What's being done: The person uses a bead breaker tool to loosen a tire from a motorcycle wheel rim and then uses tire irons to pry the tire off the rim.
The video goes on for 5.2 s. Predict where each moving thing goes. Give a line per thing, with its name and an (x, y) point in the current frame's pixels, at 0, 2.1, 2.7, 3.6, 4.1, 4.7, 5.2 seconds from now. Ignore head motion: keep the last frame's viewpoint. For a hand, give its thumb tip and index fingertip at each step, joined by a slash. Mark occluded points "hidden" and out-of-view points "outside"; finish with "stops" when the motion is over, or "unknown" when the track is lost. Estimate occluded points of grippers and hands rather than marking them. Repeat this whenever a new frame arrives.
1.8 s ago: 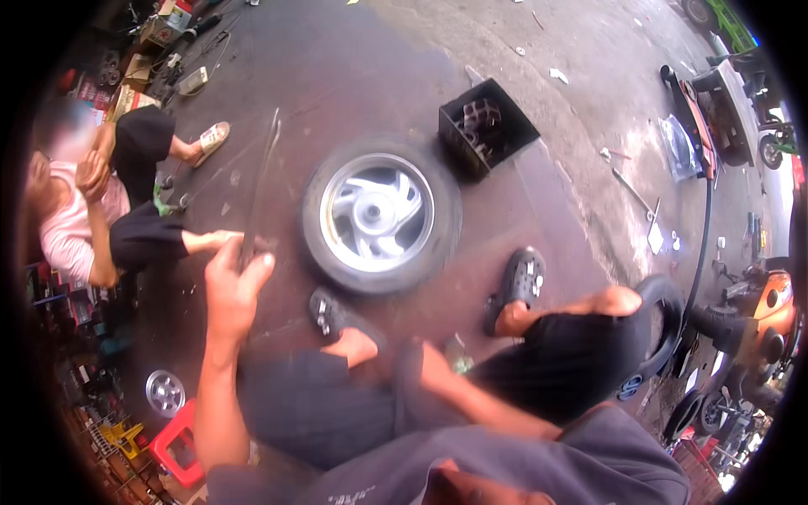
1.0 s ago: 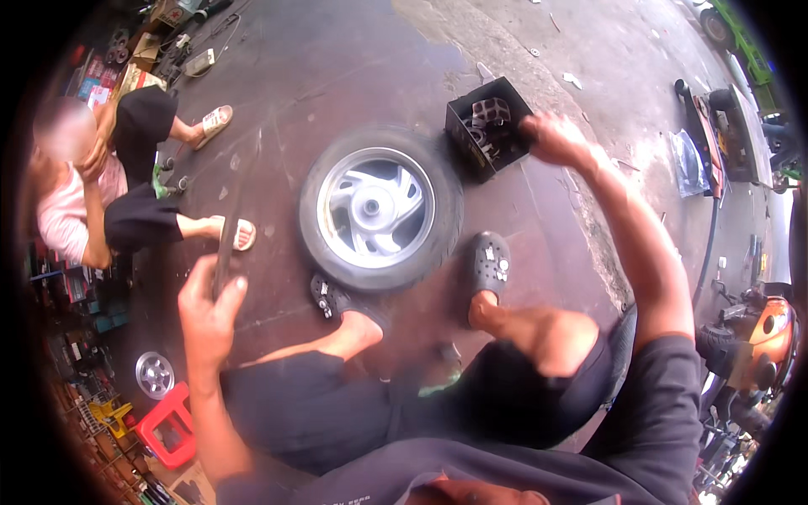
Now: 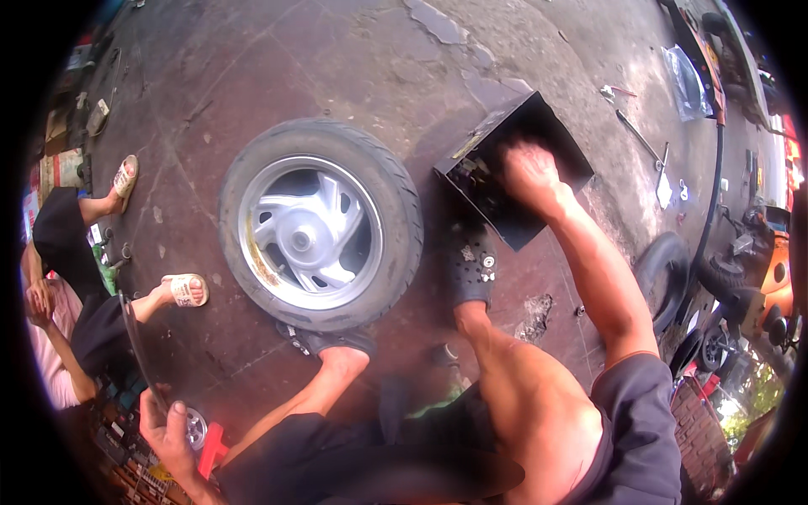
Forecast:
scooter wheel with silver rim and tire: (316, 230) (316, 230) (316, 230) (364, 215) (359, 224) stops
black open-top parts box: (511, 170) (504, 173) (527, 160) stops
pair of steel tire irons: (140, 353) (246, 336) (269, 330) stops
small metal valve tool: hidden hidden hidden (295, 298) (324, 290) (332, 287) hidden
left hand: (174, 399)/(168, 385) (242, 371)/(230, 359) (276, 315)/(265, 300) (286, 295)/(293, 287) (320, 290)/(321, 281) (329, 288)/(327, 277) (343, 294)/(339, 284)
right hand: (503, 165)/(504, 147) (519, 129)/(525, 119) (326, 282)/(329, 267) (414, 314)/(378, 291) (353, 284)/(350, 271) (347, 285)/(344, 270) (351, 285)/(351, 277)

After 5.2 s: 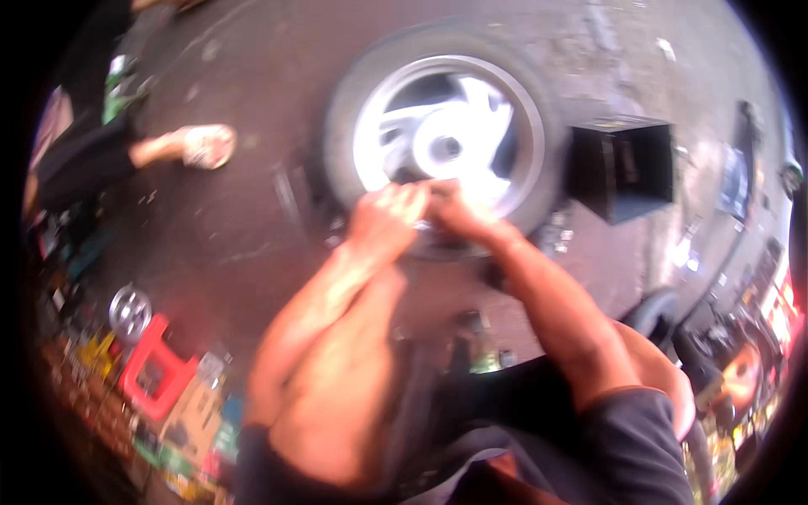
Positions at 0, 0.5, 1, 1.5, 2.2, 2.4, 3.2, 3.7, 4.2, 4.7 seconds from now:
scooter wheel with silver rim and tire: (446, 141) (433, 168) stops
left hand: (412, 205)/(416, 192) (394, 202)/(397, 200) (402, 194)/(399, 193) (420, 235)/(414, 233) (414, 230)/(410, 227) (409, 233)/(406, 227) (424, 227)/(417, 208) (432, 229)/(421, 226) (432, 222)/(425, 213) (427, 223)/(415, 206)
right hand: (423, 199)/(419, 193) (410, 201)/(405, 190) (410, 202)/(406, 191) (425, 239)/(424, 231) (425, 238)/(418, 228) (427, 240)/(420, 231) (431, 237)/(427, 228) (434, 236)/(429, 230) (433, 238)/(430, 230) (427, 236)/(424, 228)

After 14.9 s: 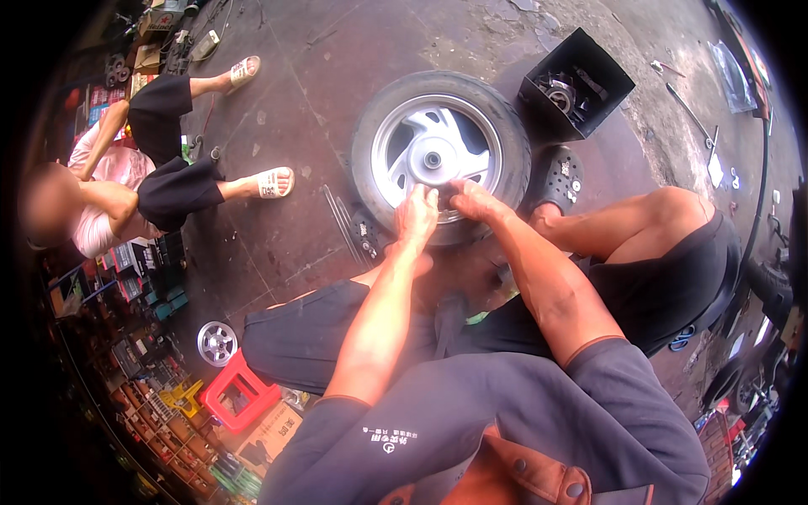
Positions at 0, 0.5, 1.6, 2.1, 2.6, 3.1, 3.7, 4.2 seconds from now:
scooter wheel with silver rim and tire: (437, 155) (437, 155) (437, 155) (437, 155) (451, 161) (439, 166) (436, 159) (466, 165)
small metal valve tool: (436, 188) (433, 187) (398, 189) (344, 211) (340, 256) (340, 256) (340, 256) hidden
left hand: (433, 188)/(426, 187) (431, 184)/(427, 183) (396, 186)/(401, 176) (346, 210)/(347, 205) (343, 215)/(339, 221) (353, 191)/(358, 200) (354, 177)/(360, 186) (378, 103)/(378, 101)
right hand: (454, 197)/(442, 186) (448, 200)/(441, 188) (404, 200)/(400, 188) (459, 147)/(474, 128) (523, 116)/(541, 129) (526, 131)/(537, 138) (513, 124)/(532, 131) (375, 49)/(377, 39)

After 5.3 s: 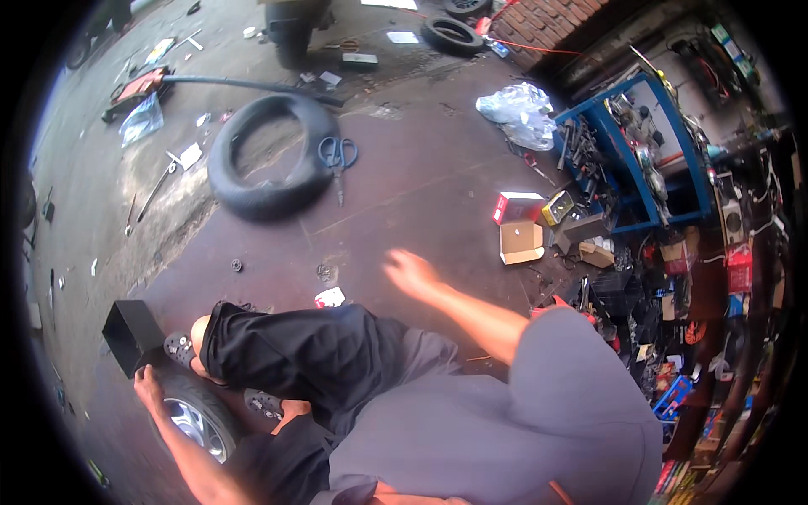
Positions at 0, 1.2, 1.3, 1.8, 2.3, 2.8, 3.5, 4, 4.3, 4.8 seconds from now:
dark wooden block: (581, 230) (581, 230) (581, 230) (581, 230) (581, 230) (581, 230) (580, 222) (574, 256) (570, 278) (572, 254)
left hand: (145, 367)/(148, 368) (131, 268)/(132, 270) (126, 267)/(126, 268) (201, 224)/(200, 222) (208, 207)/(206, 209) (266, 164)/(260, 169) (334, 160)/(326, 160) (333, 217)/(327, 217) (359, 210)/(356, 207) (389, 171)/(381, 170)
right hand: (383, 270)/(385, 258) (411, 312)/(413, 310) (414, 314)/(416, 315) (441, 327)/(442, 329) (475, 307)/(473, 312) (507, 225)/(505, 226) (596, 211)/(601, 212) (589, 245)/(591, 250) (587, 277)/(588, 286) (578, 238)/(581, 243)

